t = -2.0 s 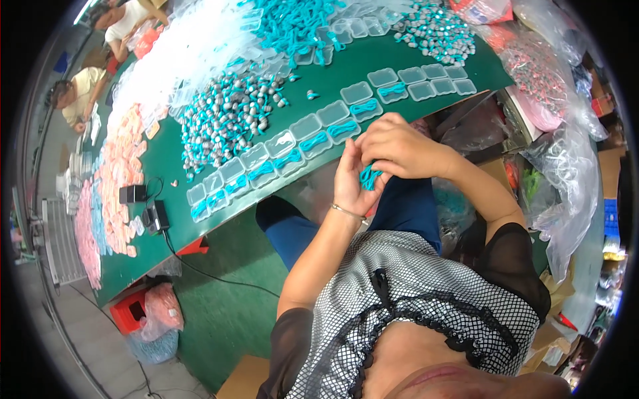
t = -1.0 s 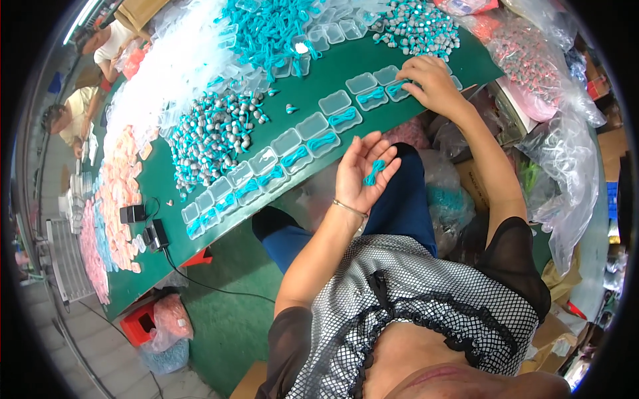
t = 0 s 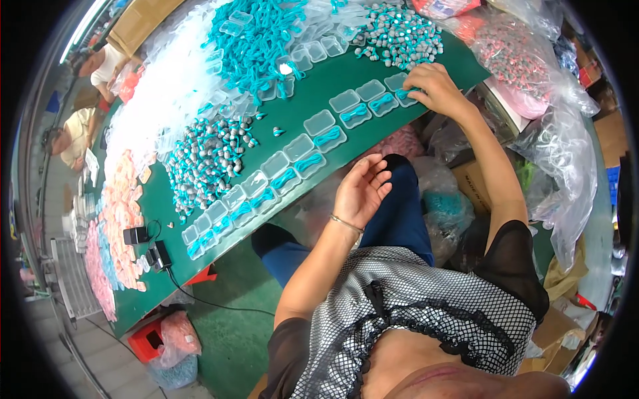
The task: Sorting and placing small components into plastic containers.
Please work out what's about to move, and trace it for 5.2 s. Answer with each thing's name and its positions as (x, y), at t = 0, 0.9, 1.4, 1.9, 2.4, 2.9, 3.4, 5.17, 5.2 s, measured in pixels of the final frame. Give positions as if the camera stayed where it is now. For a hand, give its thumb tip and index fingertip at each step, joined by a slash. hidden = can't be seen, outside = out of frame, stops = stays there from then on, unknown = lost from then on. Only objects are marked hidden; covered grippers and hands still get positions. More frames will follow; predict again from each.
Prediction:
teal coiled cord: hidden (297, 64) (368, 56) (439, 92) (435, 91) stops
gray and teal earplug: hidden hidden hidden hidden hidden (253, 140) (279, 127) (199, 240) (199, 240)
gray and teal earplug: hidden hidden hidden hidden hidden hidden (382, 55) (212, 227) (211, 228)
left hand: (361, 161)/(376, 157) (340, 187)/(350, 179) (348, 185)/(357, 179) (395, 167)/(402, 161) (413, 160)/(418, 157) (299, 135)/(296, 122) (280, 130)/(283, 121) (200, 247)/(197, 244) (200, 247)/(197, 244)
right hand: (413, 95)/(410, 87) (299, 71)/(303, 57) (385, 59)/(378, 53) (437, 92)/(433, 86) (435, 91)/(434, 84) (446, 78)/(442, 66) (385, 59)/(382, 55) (205, 240)/(203, 241) (205, 240)/(203, 241)

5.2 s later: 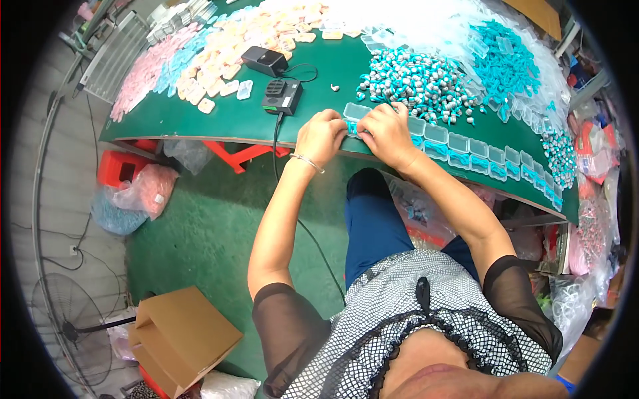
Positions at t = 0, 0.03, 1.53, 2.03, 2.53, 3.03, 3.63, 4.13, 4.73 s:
gray and teal earplug: hidden hidden hidden hidden (351, 87) (360, 96) (374, 134) (374, 133) hidden
gray and teal earplug: hidden hidden hidden hidden (540, 140) (456, 134) (383, 136) (384, 135) hidden
left hand: (344, 132)/(345, 127) (344, 132)/(344, 127) (338, 98)/(342, 94) (328, 98)/(330, 93) (345, 94)/(344, 90) (358, 100)/(356, 96) (368, 140)/(371, 134) (372, 138)/(371, 129) (351, 89)/(345, 86)
right hand: (362, 132)/(363, 131) (362, 133)/(363, 131) (475, 146)/(476, 144) (537, 147)/(537, 146) (541, 143)/(543, 143) (464, 139)/(464, 133) (386, 140)/(389, 138) (388, 140)/(390, 137) (447, 149)/(448, 145)

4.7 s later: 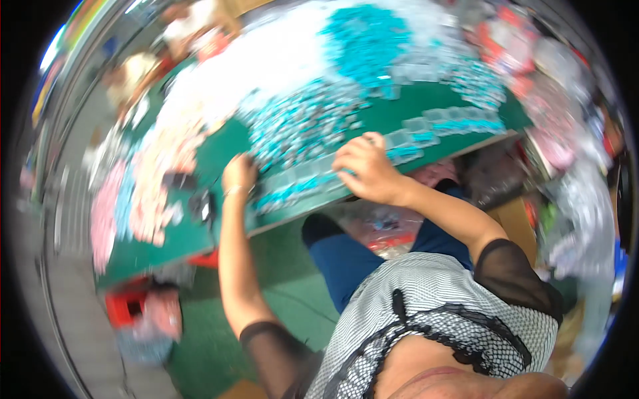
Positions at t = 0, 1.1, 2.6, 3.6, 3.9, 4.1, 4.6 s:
gray and teal earplug: hidden (244, 180) (312, 186) hidden hidden hidden (308, 193)
left hand: (254, 163)/(249, 164) (241, 180)/(238, 179) (307, 194)/(305, 190) (258, 173)/(259, 168) (255, 176)/(256, 168) (255, 174)/(256, 168) (263, 174)/(265, 167)
right hand: (343, 173)/(341, 170) (460, 89)/(460, 89) (321, 187)/(322, 185) (446, 107)/(446, 104) (464, 90)/(461, 87) (456, 82)/(457, 82) (460, 87)/(454, 84)

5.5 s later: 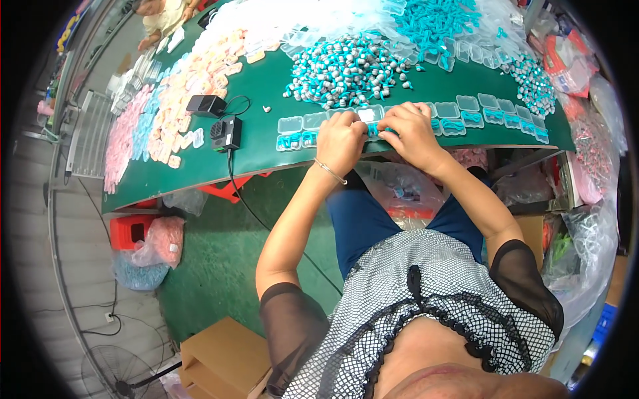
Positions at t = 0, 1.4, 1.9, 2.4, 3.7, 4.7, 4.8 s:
gray and teal earplug: hidden hidden (369, 85) (382, 108) (393, 133) stops
gray and teal earplug: hidden hidden hidden (459, 102) (407, 132) stops
left hand: (364, 136)/(364, 132) (351, 92)/(356, 86) (367, 89)/(362, 81) (377, 109)/(375, 103) (359, 104)/(364, 99) (360, 91)/(360, 85) (369, 100)/(367, 92)
right hand: (383, 134)/(384, 129) (506, 95)/(505, 95) (521, 94)/(523, 91) (462, 109)/(459, 101) (422, 128)/(421, 123) (525, 94)/(520, 89) (520, 90)/(517, 85)

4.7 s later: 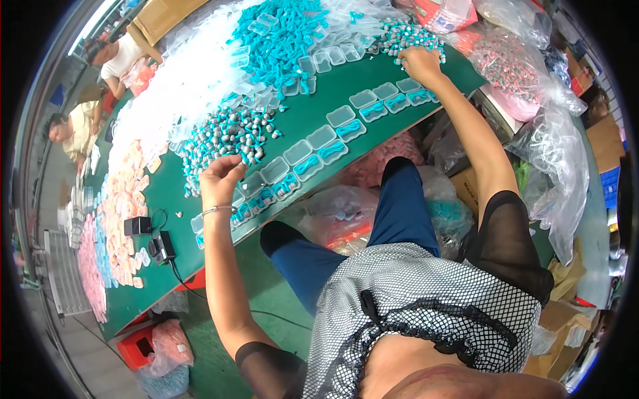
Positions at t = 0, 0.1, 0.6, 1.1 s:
gray and teal earplug: (245, 160) (251, 163) (295, 164) (309, 166)
gray and teal earplug: (398, 60) (396, 60) (343, 123) (317, 161)
left hand: (239, 165)/(237, 158) (249, 169)/(245, 162) (291, 176)/(292, 169) (308, 175)/(308, 173)
right hand: (407, 61)/(401, 59) (401, 61)/(397, 57) (349, 123)/(347, 118) (324, 165)/(321, 160)

